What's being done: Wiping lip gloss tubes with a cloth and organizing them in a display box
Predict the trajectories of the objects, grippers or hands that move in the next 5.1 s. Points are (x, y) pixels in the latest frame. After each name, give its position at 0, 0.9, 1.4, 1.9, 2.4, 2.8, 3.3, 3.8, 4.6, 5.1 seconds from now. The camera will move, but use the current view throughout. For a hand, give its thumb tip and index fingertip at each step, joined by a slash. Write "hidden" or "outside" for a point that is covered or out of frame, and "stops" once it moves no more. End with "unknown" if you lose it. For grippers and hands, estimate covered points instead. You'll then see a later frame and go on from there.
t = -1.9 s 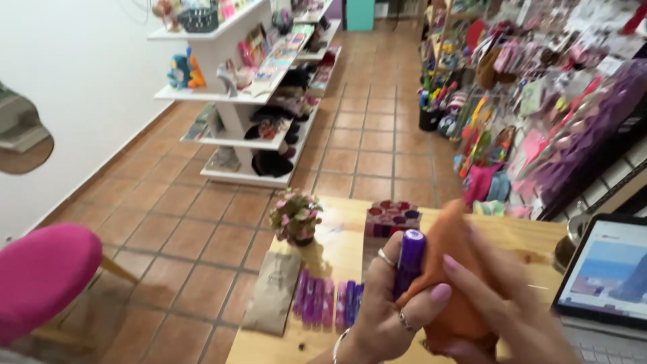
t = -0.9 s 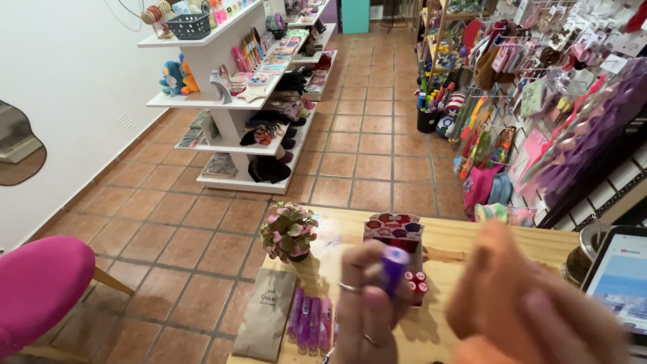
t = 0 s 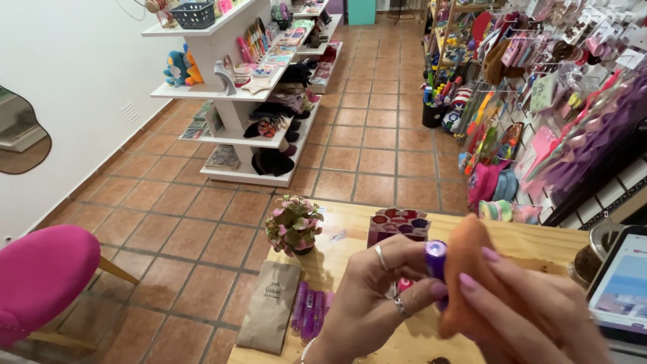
orange cloth: (475, 288) (470, 308) (458, 292) (451, 297) (459, 301) (448, 311) (446, 316) (448, 321) (456, 321) (464, 324)
purple lip gloss tube: (437, 271) (404, 255) (422, 253) (407, 247) (414, 252) (414, 255) (417, 264) (417, 274) (422, 275) (424, 284)
left hand: (440, 286)/(444, 252) (398, 262)/(401, 203) (418, 269)/(438, 224) (412, 259)/(423, 222) (402, 249)/(418, 228) (414, 263)/(437, 242) (417, 277)/(444, 236) (419, 291)/(449, 244) (418, 307)/(442, 225) (422, 316)/(451, 237)
right hand: (462, 308)/(479, 257) outside/(460, 311) (440, 326)/(438, 272) (457, 340)/(430, 293) (460, 325)/(444, 305) (446, 341)/(422, 327) (432, 334)/(441, 306) (431, 341)/(460, 303) (441, 340)/(466, 303) (459, 361)/(471, 305)

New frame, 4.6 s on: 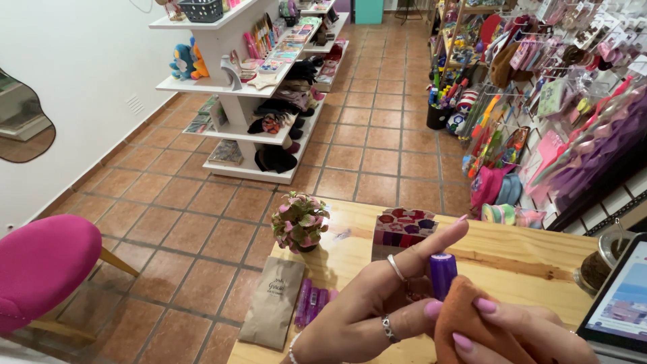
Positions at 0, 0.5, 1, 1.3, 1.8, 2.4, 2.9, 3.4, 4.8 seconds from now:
orange cloth: (470, 326) (477, 329) (478, 325) (475, 325) (469, 305) (466, 314) (467, 315) (484, 310) (507, 291)
purple lip gloss tube: (443, 278) (445, 288) (448, 292) (446, 292) (436, 271) (419, 256) (421, 256) (409, 242) (406, 245)
left hand: (440, 311)/(463, 228) (444, 320)/(473, 241) (442, 332)/(473, 241) (440, 322)/(471, 242) (433, 303)/(448, 219) (426, 284)/(422, 194) (427, 279)/(421, 190) (410, 257)/(395, 181) (413, 249)/(416, 209)
right hand: (453, 344)/(480, 307) outside/(485, 310) (471, 355)/(486, 309) (467, 346)/(486, 305) outside/(468, 294) outside/(485, 297) outside/(463, 305) (506, 359)/(474, 291) (518, 313)/(501, 269)

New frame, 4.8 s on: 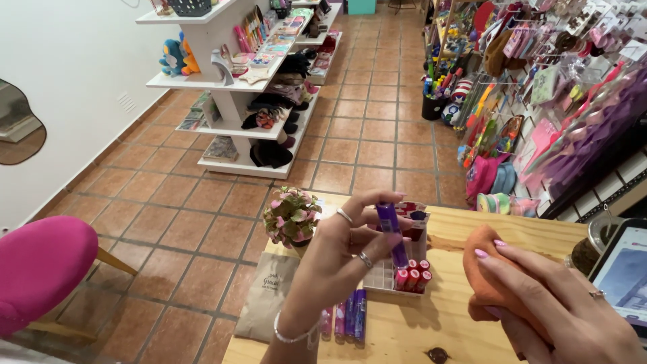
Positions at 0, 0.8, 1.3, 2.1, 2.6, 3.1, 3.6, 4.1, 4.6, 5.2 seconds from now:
orange cloth: (493, 278) (488, 278) (484, 279) (481, 284) (484, 285) (486, 286) (488, 286) (459, 308) (475, 301) (477, 306)
purple lip gloss tube: (392, 236) (382, 241) (386, 263) (390, 275) (392, 277) (391, 277) (389, 278) stops
purple lip gloss tube: (360, 315) (360, 315) (360, 315) (360, 315) (360, 315) (360, 315) (360, 315) (360, 315) (369, 314) (377, 313)
left hand: (399, 239)/(402, 199) (386, 235)/(395, 222) (368, 251)/(387, 225) (372, 251)/(394, 226) (377, 255)/(397, 233) (376, 257)/(396, 240) (435, 268)/(440, 274) outside (411, 362)/(385, 301) (381, 338)/(381, 306)
right hand: (504, 299)/(487, 257) (508, 305)/(486, 259) (495, 308)/(480, 263) (495, 312)/(477, 266) (501, 316)/(483, 271) (503, 317)/(484, 270) (509, 308)/(483, 264) (470, 330)/(451, 280) (500, 326)/(467, 273) (495, 334)/(469, 279)

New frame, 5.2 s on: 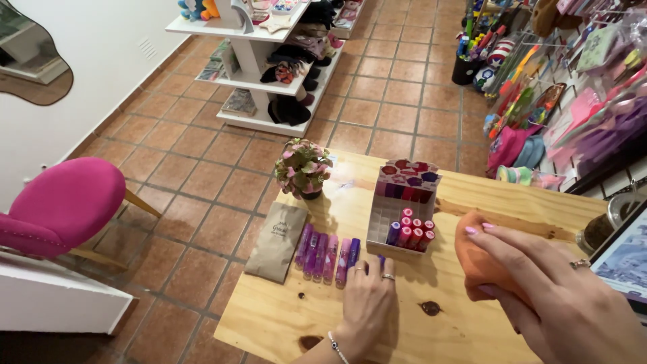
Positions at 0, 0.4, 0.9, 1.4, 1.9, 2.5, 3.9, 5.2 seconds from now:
orange cloth: (480, 259) (483, 257) (493, 242) (497, 238) (477, 212) (493, 214) (484, 254) (470, 259)
purple lip gloss tube: (381, 265) (436, 259) (471, 214) (423, 182) (428, 186) (426, 183) (446, 211) (447, 216)
left hand: (383, 288)/(385, 259) (440, 272)/(430, 230) (470, 251)/(467, 199) (414, 177)/(423, 126) (433, 201)/(449, 170) (432, 197)/(441, 172) (450, 230)/(456, 205) (435, 231)/(465, 215)
right hand: (494, 287)/(476, 233) (493, 284)/(489, 228) (485, 274)/(506, 214) (501, 267)/(496, 220) (471, 236)/(479, 195) (494, 241)/(485, 196) (491, 270)/(487, 229) (454, 246)/(462, 233)

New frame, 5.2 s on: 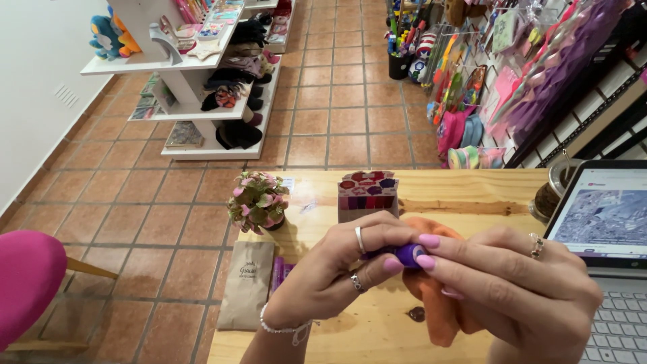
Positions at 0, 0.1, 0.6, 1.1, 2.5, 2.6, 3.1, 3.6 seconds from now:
orange cloth: (440, 288) (439, 288) (444, 297) (447, 300) (466, 299) (468, 302) (453, 292) (528, 239)
purple lip gloss tube: (404, 255) (406, 255) (412, 265) (418, 267) (428, 258) (429, 259) (427, 235) (393, 236)
left hand: (398, 262)/(424, 237) (400, 263)/(426, 238) (407, 270)/(434, 251) (411, 274)/(437, 249) (419, 262)/(449, 244) (420, 264)/(454, 247) (423, 249)/(437, 236) (379, 225)/(390, 193)
right hand: (420, 275)/(425, 262) (419, 274)/(423, 261) (431, 268)/(432, 263) (427, 278)/(438, 272) (466, 288)/(512, 220) (467, 293)/(484, 227) (449, 279)/(427, 237) (564, 239)/(611, 170)

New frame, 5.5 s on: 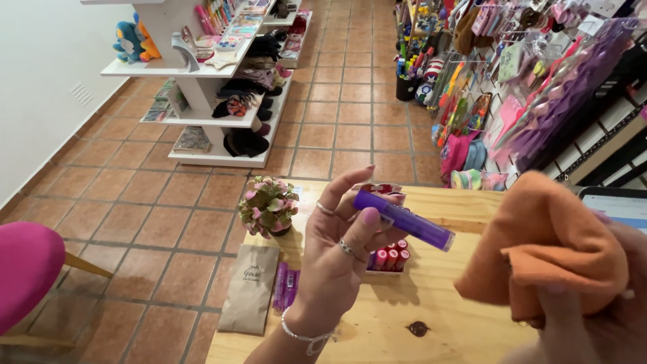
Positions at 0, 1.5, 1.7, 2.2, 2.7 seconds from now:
orange cloth: (541, 248) (478, 322) (472, 325) (453, 339) (523, 307)
purple lip gloss tube: (403, 219) (422, 274) (423, 271) (417, 290) (398, 249)
left hand: (373, 215)/(371, 180) (392, 258)/(407, 239) (394, 249)/(414, 232) (401, 254)/(432, 241) (371, 225)/(388, 205)
right hand: (531, 250)/(538, 258) (478, 344)/(438, 272) (476, 347)/(429, 279) (427, 349)/(410, 318) (486, 261)/(510, 298)

